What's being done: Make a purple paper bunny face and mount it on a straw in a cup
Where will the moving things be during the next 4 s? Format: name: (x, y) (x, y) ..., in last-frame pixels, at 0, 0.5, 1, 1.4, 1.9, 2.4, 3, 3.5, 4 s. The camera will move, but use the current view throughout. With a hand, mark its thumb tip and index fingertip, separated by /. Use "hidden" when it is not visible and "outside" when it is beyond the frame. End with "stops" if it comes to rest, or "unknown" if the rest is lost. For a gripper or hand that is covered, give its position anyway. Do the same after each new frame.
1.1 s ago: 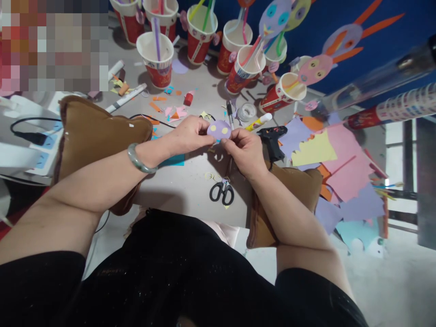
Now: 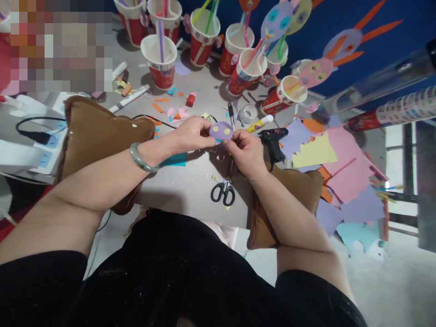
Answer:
left hand: (212, 143)/(211, 143) (215, 143)/(211, 146) (216, 144)/(209, 145) (216, 144)/(210, 145) (214, 142)/(209, 144) (213, 141)/(209, 144) (217, 143)/(209, 144) (175, 113)/(173, 116) (147, 121)/(148, 126)

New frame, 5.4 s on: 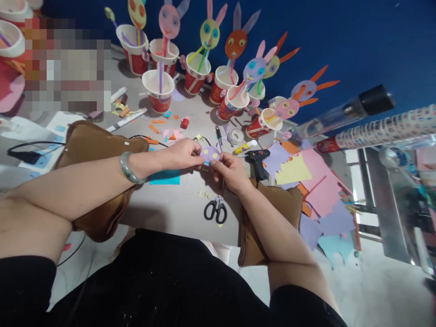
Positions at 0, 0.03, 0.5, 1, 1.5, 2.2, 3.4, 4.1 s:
purple paper bunny face: (210, 155) (210, 155) (206, 139) (201, 127) (207, 144) (203, 131) (203, 137) (198, 149)
tiny blue paper piece: hidden hidden hidden (194, 161) (195, 163) (197, 165) (210, 156) hidden
left hand: (202, 163)/(200, 165) (202, 164)/(200, 165) (200, 149)/(197, 151) (196, 137)/(194, 142) (202, 152)/(198, 155) (196, 140)/(192, 145) (199, 146)/(193, 149) (191, 154)/(189, 157)
right hand: (207, 160)/(216, 166) (207, 160)/(216, 166) (216, 156)/(220, 158) (206, 166)/(206, 168) (214, 156)/(214, 154) (199, 163)/(197, 164) (207, 154)/(210, 158) (218, 171)/(216, 173)

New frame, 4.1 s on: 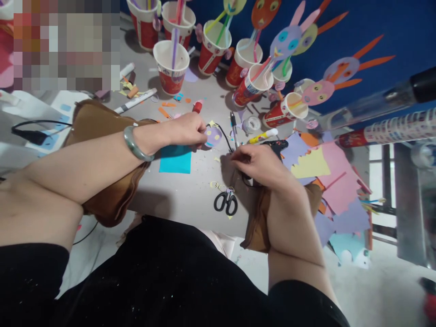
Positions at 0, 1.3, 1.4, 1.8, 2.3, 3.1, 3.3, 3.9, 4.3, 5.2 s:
purple paper bunny face: (212, 136) (208, 160) (208, 161) (208, 161) (206, 160) (207, 160) (207, 160) (207, 159) (207, 159) (206, 162)
yellow glue pen: (263, 136) (230, 161) (229, 161) (220, 159) (217, 160) (222, 159) (220, 160) (291, 128) (249, 144) (219, 161)
left hand: (203, 142)/(202, 145) (202, 155)/(205, 158) (200, 157)/(204, 159) (201, 153)/(205, 159) (200, 151)/(202, 161) (200, 151)/(203, 160) (199, 151)/(204, 159) (200, 153)/(207, 159) (202, 152)/(205, 157) (201, 153)/(203, 161)
right hand: (231, 161)/(230, 163) (224, 163)/(220, 159) (222, 162)/(222, 159) (213, 163)/(213, 160) (210, 164)/(210, 161) (214, 162)/(217, 161) (211, 163)/(211, 160) (289, 128)/(281, 129) (241, 149)/(238, 140) (209, 165)/(209, 164)

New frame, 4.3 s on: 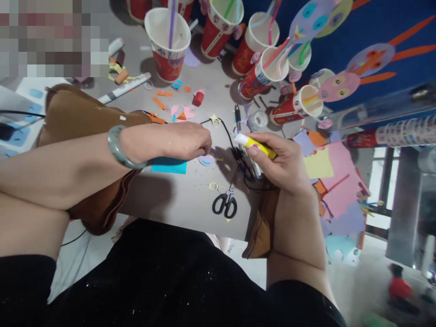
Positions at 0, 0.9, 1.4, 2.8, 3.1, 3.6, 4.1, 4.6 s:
yellow glue pen: (255, 145) (215, 162) (307, 124) (281, 128) stops
right hand: (246, 151)/(243, 139) (208, 166)/(209, 164) (298, 138)/(300, 122) (274, 130)/(283, 125) unknown

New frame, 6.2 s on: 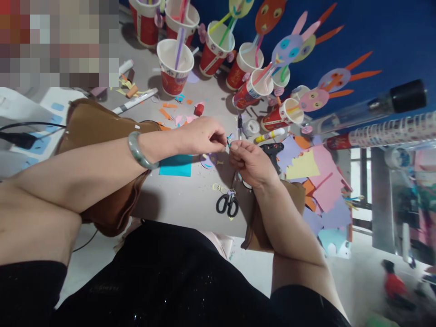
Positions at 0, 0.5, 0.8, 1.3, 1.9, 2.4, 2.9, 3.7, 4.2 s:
purple paper bunny face: (208, 162) (208, 162) (208, 162) (208, 162) (226, 137) (222, 135) (230, 135) (206, 171) (206, 171)
tiny blue paper piece: (228, 144) (225, 148) (225, 148) (224, 149) (221, 146) (215, 139) (213, 148) (209, 163) (210, 161)
left hand: (219, 148)/(222, 150) (220, 146)/(221, 149) (218, 148)/(221, 151) (217, 149)/(220, 154) (211, 147)/(213, 151) (206, 141)/(209, 143) (207, 137)/(209, 138) (200, 162)/(202, 168) (199, 164)/(203, 169)
right hand: (229, 144)/(235, 152) (226, 144)/(230, 154) (225, 145)/(228, 153) (221, 148)/(226, 153) (221, 149)/(227, 150) (227, 138)/(229, 131) (234, 136)/(235, 136) (211, 162)/(214, 156) (213, 162)/(212, 155)

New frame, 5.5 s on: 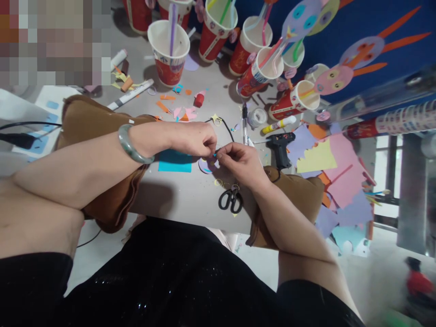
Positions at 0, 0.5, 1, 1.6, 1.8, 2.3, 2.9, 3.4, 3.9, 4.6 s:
right hand: (217, 155)/(218, 158) (222, 154)/(222, 158) (218, 161)/(212, 167) (214, 162)/(213, 166) (218, 158)/(220, 160) (214, 157)/(215, 162) (215, 153)/(219, 160) stops

